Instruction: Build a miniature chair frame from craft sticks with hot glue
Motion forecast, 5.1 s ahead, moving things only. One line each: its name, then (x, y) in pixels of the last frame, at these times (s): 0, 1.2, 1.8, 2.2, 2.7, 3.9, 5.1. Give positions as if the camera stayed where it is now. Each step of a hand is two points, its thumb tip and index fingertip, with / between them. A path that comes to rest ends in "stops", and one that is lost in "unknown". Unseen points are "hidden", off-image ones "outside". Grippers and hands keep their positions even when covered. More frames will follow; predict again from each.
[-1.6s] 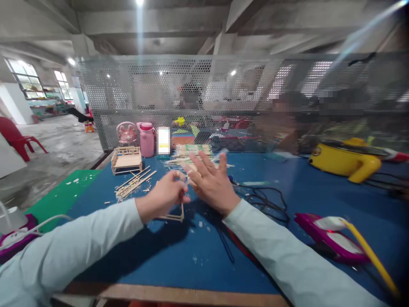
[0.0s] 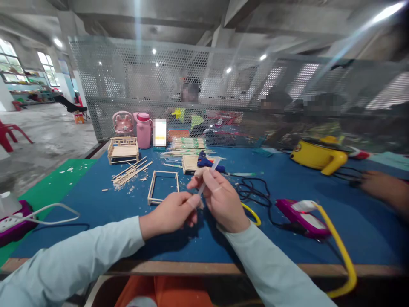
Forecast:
translucent glue stick: (206, 182) (169, 223) (196, 194) (199, 195) (198, 191) (173, 183) (157, 180)
red and yellow scissors: (251, 213) (251, 213) hidden hidden hidden (223, 208) (191, 183)
left hand: (200, 196)/(195, 209) (183, 178)/(182, 195) (198, 207)/(202, 214) (191, 196)/(198, 205) (193, 215)/(198, 212) (184, 184)/(182, 185) (177, 170)/(169, 175)
right hand: (206, 171)/(197, 174) (180, 180)/(175, 187) (205, 161)/(199, 166) (211, 160)/(208, 166) (210, 161)/(206, 168) (217, 187)/(218, 187) (192, 195)/(192, 178)

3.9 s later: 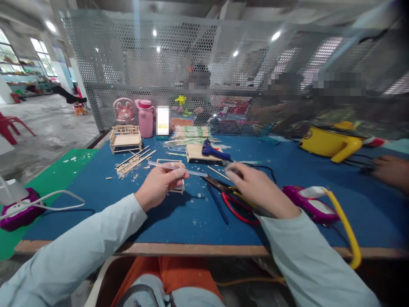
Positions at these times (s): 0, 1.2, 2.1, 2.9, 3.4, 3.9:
translucent glue stick: (178, 169) (161, 166) (183, 178) (204, 192) (193, 189) (187, 180)
red and yellow scissors: (229, 194) (196, 170) (223, 153) (225, 158) (223, 159) (211, 162)
rectangular stick frame: (170, 175) (170, 175) (170, 175) (166, 177) (162, 171) (162, 171)
left hand: (189, 170)/(186, 172) (181, 156)/(173, 161) (194, 176)/(191, 176) (166, 187)/(164, 192) (201, 180)/(200, 174) (196, 164)/(192, 164)
right hand: (223, 174)/(223, 173) (197, 181)/(196, 165) (201, 152)/(208, 146) (208, 162)/(209, 152) (201, 162)/(207, 152) (209, 171)/(203, 151)

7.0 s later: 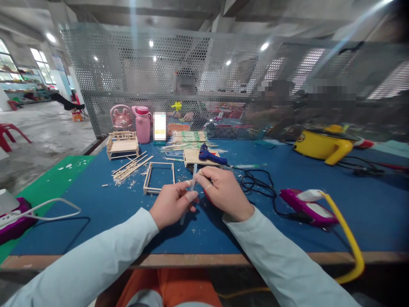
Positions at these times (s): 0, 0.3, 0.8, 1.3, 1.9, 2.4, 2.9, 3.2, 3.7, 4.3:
translucent glue stick: (189, 194) (191, 189) (187, 189) (181, 190) (179, 179) (179, 185) (178, 191) (176, 191) (186, 199) (198, 197)
red and yellow scissors: hidden (211, 194) (211, 194) (210, 186) (217, 181) (212, 184) (226, 181) (218, 191) (230, 202) (230, 202)
left hand: (200, 193)/(202, 187) (200, 180)/(202, 182) (195, 178)/(197, 180) (190, 184)/(190, 182) (187, 171)/(190, 172) (189, 171)/(188, 187) (187, 176)/(189, 177) (185, 171)/(182, 193) (196, 196)/(204, 196) (208, 192)/(205, 203)
right hand: (196, 175)/(202, 187) (201, 167)/(205, 179) (225, 165)/(225, 169) (214, 191)/(208, 180) (216, 189)/(213, 178) (208, 189)/(210, 175) (224, 183)/(226, 175) (214, 199)/(210, 181) (201, 174)/(192, 179) (213, 163)/(212, 157)

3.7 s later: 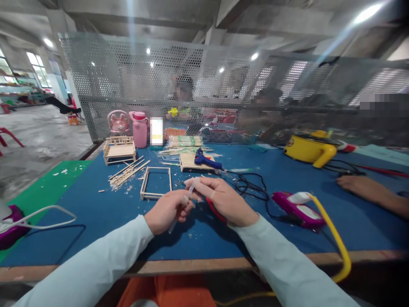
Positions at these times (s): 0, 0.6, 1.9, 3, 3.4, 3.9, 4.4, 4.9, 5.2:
blue hot glue gun: (206, 159) (203, 160) (198, 172) (202, 169) (207, 172) (209, 172) (200, 173) stops
translucent glue stick: (183, 205) (193, 200) (276, 215) (295, 183) (286, 184) (269, 193) (257, 172) (258, 182) (257, 179)
left hand: (192, 202)/(200, 201) (204, 197)/(201, 208) (204, 178)/(210, 187) (211, 184)/(213, 184) (216, 189)/(219, 190) (217, 188)/(218, 194) (214, 184)/(215, 192) (220, 188)/(221, 194) (220, 188)/(221, 193)
right hand: (196, 179)/(188, 184) (209, 168)/(208, 162) (270, 181)/(237, 186) (247, 170)/(244, 173) (242, 171)/(243, 180) (204, 180)/(202, 176) (227, 171)/(225, 166) (235, 166)/(233, 168) (233, 167)/(228, 166)

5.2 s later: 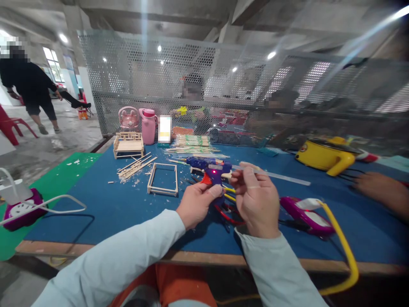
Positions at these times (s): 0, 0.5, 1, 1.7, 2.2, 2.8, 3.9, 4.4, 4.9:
blue hot glue gun: (210, 169) (239, 156) (220, 165) (227, 164) stops
translucent glue stick: hidden (293, 169) (218, 184) (221, 178) stops
rectangular stick frame: (163, 178) (163, 178) (163, 178) (171, 179) (167, 182) (168, 179) (175, 178) (175, 183) (171, 179)
thin wooden stick: hidden (215, 180) (215, 180) (215, 180) (206, 172) (194, 195) (169, 185) (207, 172) (205, 186)
left hand: (227, 186)/(228, 191) (227, 202)/(226, 197) (154, 165)/(149, 171) (160, 173)/(160, 174) (158, 166)/(155, 166) (156, 187)/(154, 189) (162, 175)/(154, 185) (161, 185)/(160, 183) (162, 183)/(162, 184)
right hand: (242, 167)/(237, 166) (230, 161)/(228, 157) (220, 174)/(223, 157) (232, 170)/(228, 158) (212, 173)/(213, 177) (189, 191)/(188, 185) (176, 189)/(168, 189) (208, 176)/(203, 172) (211, 189)/(206, 189)

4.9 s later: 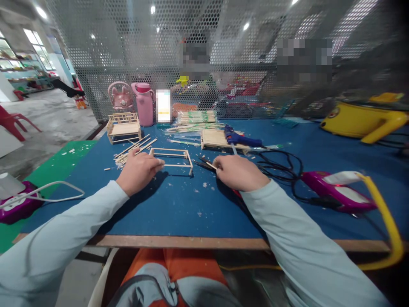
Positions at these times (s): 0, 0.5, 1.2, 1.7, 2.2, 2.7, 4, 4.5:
rectangular stick frame: (171, 161) (168, 160) (172, 169) (173, 165) (185, 151) (187, 156) (180, 144) (182, 144)
thin wooden stick: (212, 165) (229, 183) (176, 153) (176, 152) (233, 128) (205, 143) (187, 147) (187, 147)
left hand: (162, 166)/(163, 167) (162, 167)/(162, 168) (173, 149)/(169, 155) (169, 149)/(169, 156) (161, 145)/(161, 140) (167, 151)/(170, 147) (176, 152)/(183, 153) (178, 155)/(184, 154)
right hand: (219, 169)/(214, 169) (232, 185)/(228, 179) (186, 157)/(181, 155) (181, 159)/(178, 158) (231, 125)/(227, 130) (205, 141)/(205, 150) (186, 144)/(186, 150) (185, 145)/(185, 150)

